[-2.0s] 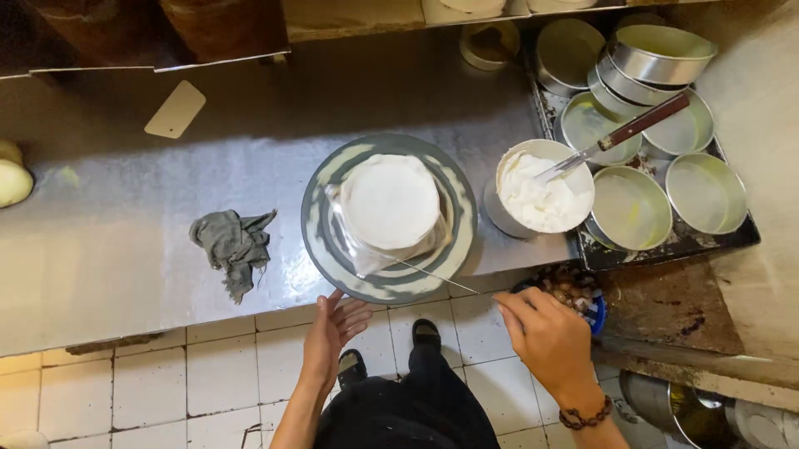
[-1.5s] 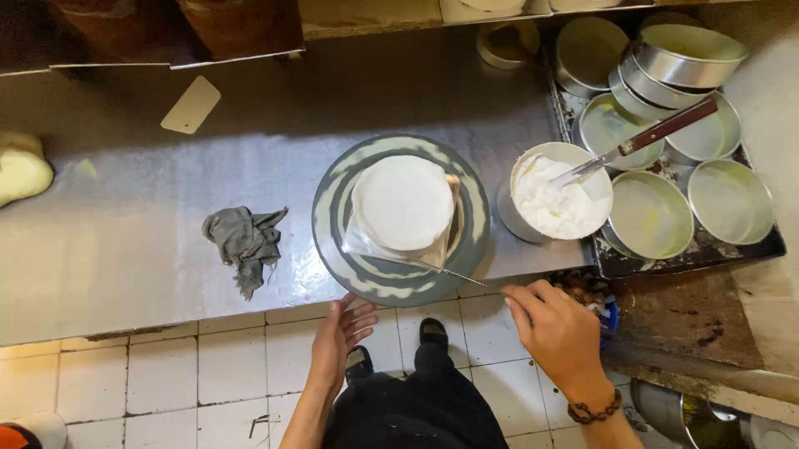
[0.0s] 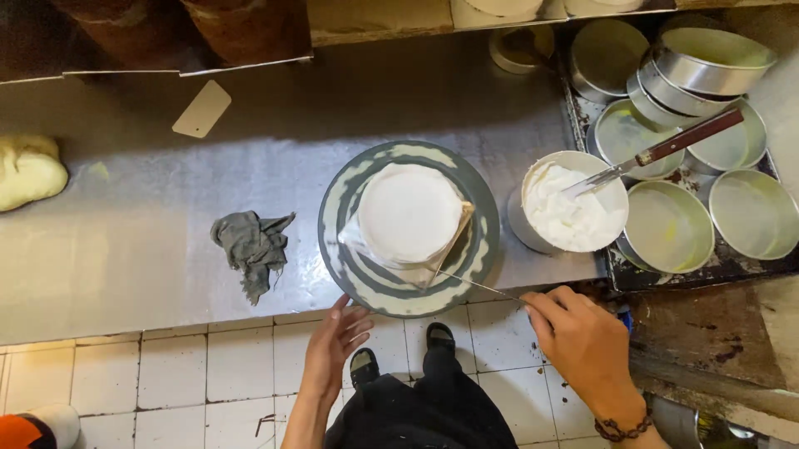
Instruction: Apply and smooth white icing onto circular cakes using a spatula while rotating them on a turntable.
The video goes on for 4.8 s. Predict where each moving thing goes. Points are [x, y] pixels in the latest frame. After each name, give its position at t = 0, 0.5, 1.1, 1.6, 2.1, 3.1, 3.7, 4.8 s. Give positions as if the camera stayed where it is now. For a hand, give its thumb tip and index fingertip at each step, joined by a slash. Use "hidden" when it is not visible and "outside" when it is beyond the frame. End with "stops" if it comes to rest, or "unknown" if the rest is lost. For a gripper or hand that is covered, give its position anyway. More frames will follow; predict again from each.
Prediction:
long icing knife with black handle: [499, 292] [508, 288] [585, 277] [665, 318] [608, 252] [501, 255] [489, 283] [522, 285]
worn gray-green cake turntable: [408, 229] [408, 224] [387, 223] [399, 228] [396, 220] [398, 213] stops
round white iced cake on foil board: [409, 216] [408, 209] [383, 205] [397, 210] [394, 201] [396, 194] [403, 201] [406, 198]
left hand: [335, 310]/[350, 295] [335, 315]/[348, 302] [340, 318]/[359, 301] [343, 312]/[357, 297] [344, 316]/[362, 304] [332, 269]/[336, 252] [361, 302]/[372, 289] [331, 262]/[335, 247]
right hand: [534, 307]/[528, 295] [538, 301]/[533, 289] [616, 314]/[611, 303] [686, 366]/[685, 355] [610, 288]/[614, 263] [524, 300]/[527, 281] [510, 325]/[508, 310] [542, 335]/[549, 312]

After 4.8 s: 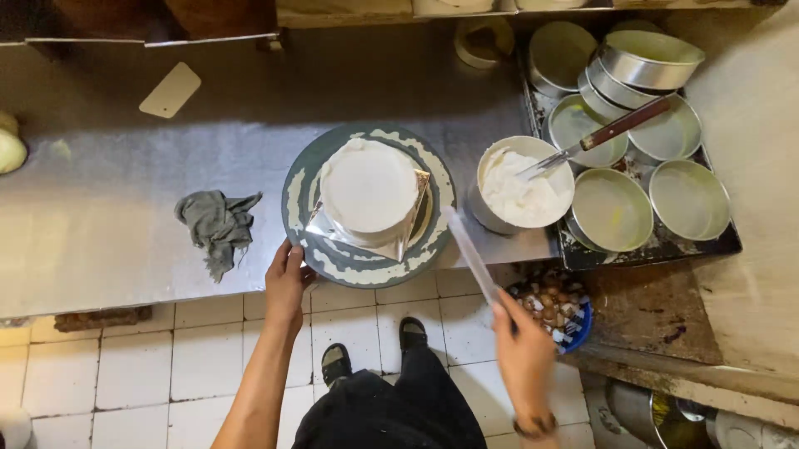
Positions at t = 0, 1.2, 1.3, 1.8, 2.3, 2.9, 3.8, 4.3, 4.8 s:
long icing knife with black handle: [478, 268] [428, 289] [426, 289] [424, 291] [424, 290] [426, 289] [420, 295] [408, 302] [573, 251]
left hand: [296, 251]/[301, 238] [320, 271]/[333, 270] [330, 275]/[341, 275] [323, 265]/[336, 266] [351, 279]/[366, 282] [336, 274]/[349, 277] [395, 307]/[400, 300] [370, 308]/[374, 295] [272, 358]/[287, 351]
right hand: [497, 312]/[502, 291] [449, 323]/[452, 311] [448, 324]/[451, 313] [445, 324]/[448, 311] [445, 327]/[446, 312] [444, 325]/[447, 314] [438, 330]/[439, 318] [430, 338]/[432, 326] [562, 316]/[573, 278]

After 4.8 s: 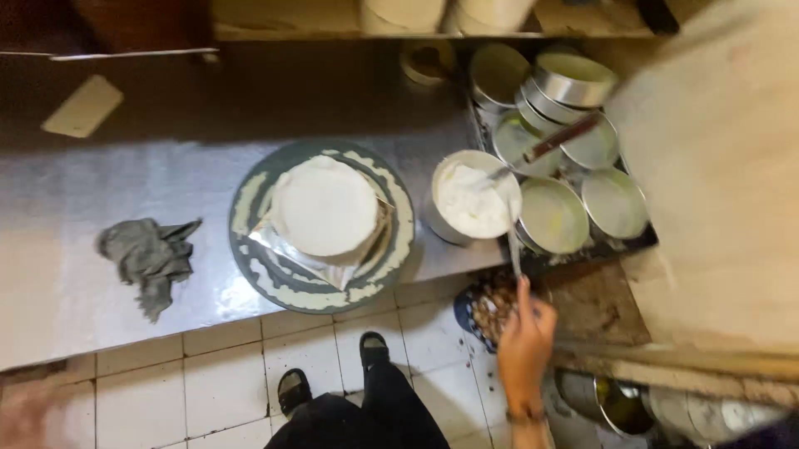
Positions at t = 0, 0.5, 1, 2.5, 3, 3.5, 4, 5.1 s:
long icing knife with black handle: [516, 256] [514, 280] [488, 281] [399, 234] [380, 234] [501, 265] [496, 232] [411, 254]
left hand: [219, 396]/[235, 385] outside [307, 313]/[308, 298] [268, 303]/[262, 283] [271, 304]/[263, 283] [231, 330]/[232, 314] [265, 319]/[282, 310] [265, 305]/[273, 294]
right hand: [511, 317]/[518, 281] [513, 325]/[516, 296] [490, 352]/[496, 314] [429, 295]/[416, 257] [416, 301]/[401, 263] [507, 302]/[502, 281] [504, 293]/[505, 259] [438, 322]/[428, 286]

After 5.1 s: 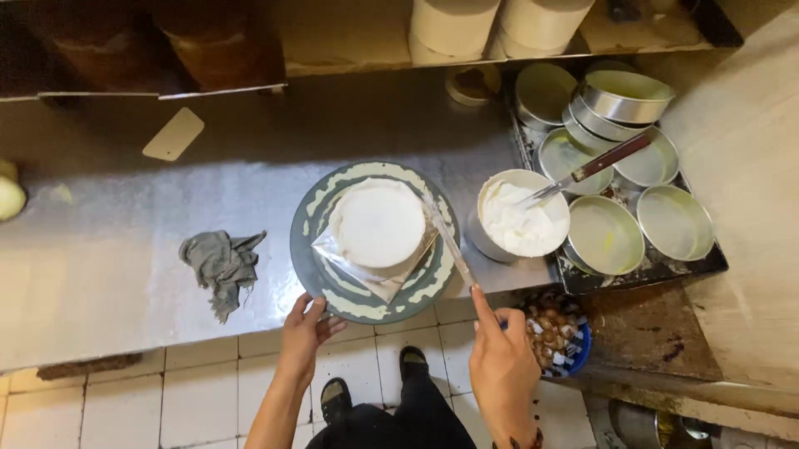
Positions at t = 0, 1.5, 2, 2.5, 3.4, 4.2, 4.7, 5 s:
long icing knife with black handle: [458, 259] [504, 298] [549, 315] [485, 276] [438, 261] [489, 266] [581, 325] [533, 294]
round white iced cake on foil board: [378, 226] [371, 224] [359, 222] [381, 223] [381, 226] [378, 224] stops
left hand: [319, 300]/[326, 291] [274, 328]/[295, 322] [319, 315]/[320, 302] [318, 290]/[314, 273] [337, 310]/[334, 290] [330, 309]/[327, 296] [328, 311]/[327, 297] [307, 292]/[302, 278]
right hand: [483, 329]/[474, 292] [521, 340]/[525, 314] [570, 399]/[565, 346] [508, 341]/[502, 306] [460, 326]/[451, 288] [503, 326]/[504, 292] [606, 405]/[596, 359] [556, 374]/[548, 330]

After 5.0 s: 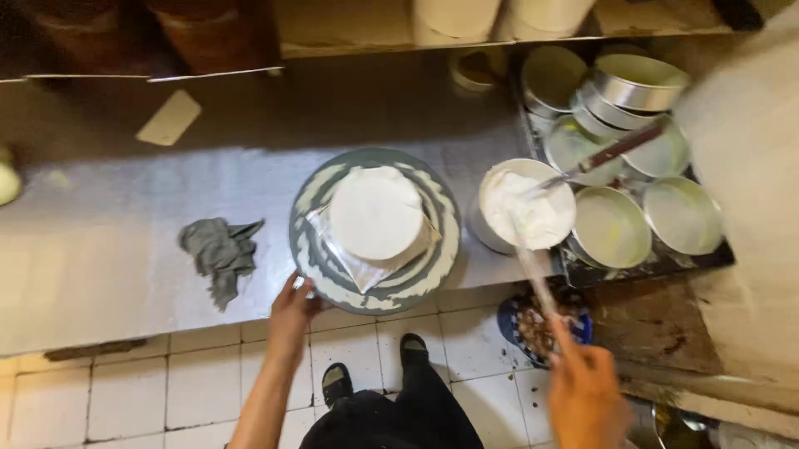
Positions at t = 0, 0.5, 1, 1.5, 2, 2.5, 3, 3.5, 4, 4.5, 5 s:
long icing knife with black handle: [541, 289] [452, 251] [432, 254] [509, 298] [553, 253] [562, 329] [456, 251] [435, 253] [413, 314] [558, 300] [499, 279]
left hand: [308, 282]/[305, 268] [316, 292]/[316, 277] [320, 294]/[321, 278] [303, 305]/[303, 289] [304, 305]/[320, 300] [307, 288]/[309, 279] [315, 289]/[315, 277] [317, 291]/[320, 277] [314, 292]/[314, 279] [326, 304]/[335, 302] [304, 290]/[302, 275]
right hand: [561, 372]/[555, 326] [473, 319]/[467, 280] [455, 326]/[446, 288] [528, 345]/[520, 310] [547, 310]/[553, 280] [579, 413]/[578, 373] [479, 322]/[474, 282] [457, 325]/[452, 286] [449, 359]/[436, 319] [569, 363]/[567, 323] [520, 354]/[519, 314]

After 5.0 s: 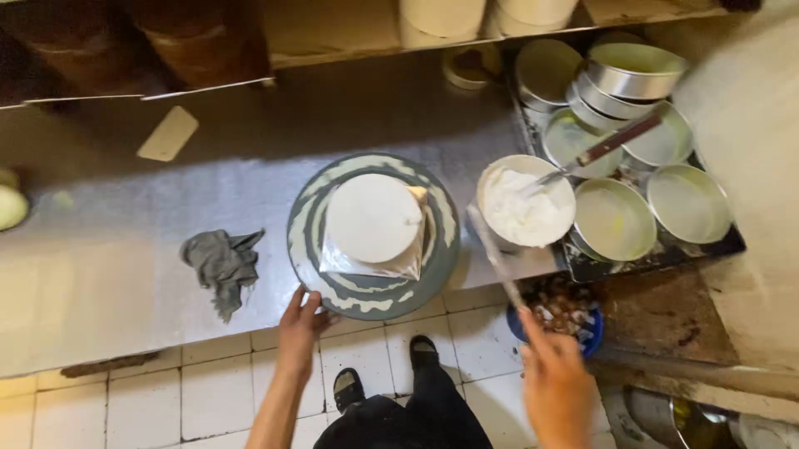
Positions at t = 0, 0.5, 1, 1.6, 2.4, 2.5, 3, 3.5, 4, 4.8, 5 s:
long icing knife with black handle: [506, 279] [448, 258] [431, 256] [479, 298] [524, 288] [524, 313] [489, 275] [441, 252] [402, 268] [542, 239] [543, 307]
left hand: [311, 299]/[309, 284] [318, 305]/[320, 292] [327, 305]/[334, 295] [313, 314]/[312, 299] [316, 313]/[330, 307] [325, 313]/[334, 309] [316, 293]/[311, 275] [325, 304]/[324, 287] [333, 309]/[332, 293] [304, 324]/[298, 316] [242, 285]/[231, 266]
right hand: [531, 355]/[528, 314] [468, 327]/[464, 286] [452, 327]/[445, 287] [502, 348]/[487, 317] [531, 346]/[530, 307] [539, 386]/[533, 341] [511, 347]/[509, 306] [463, 319]/[457, 279] [427, 333]/[418, 294] [536, 304]/[542, 269] [547, 366]/[545, 328]

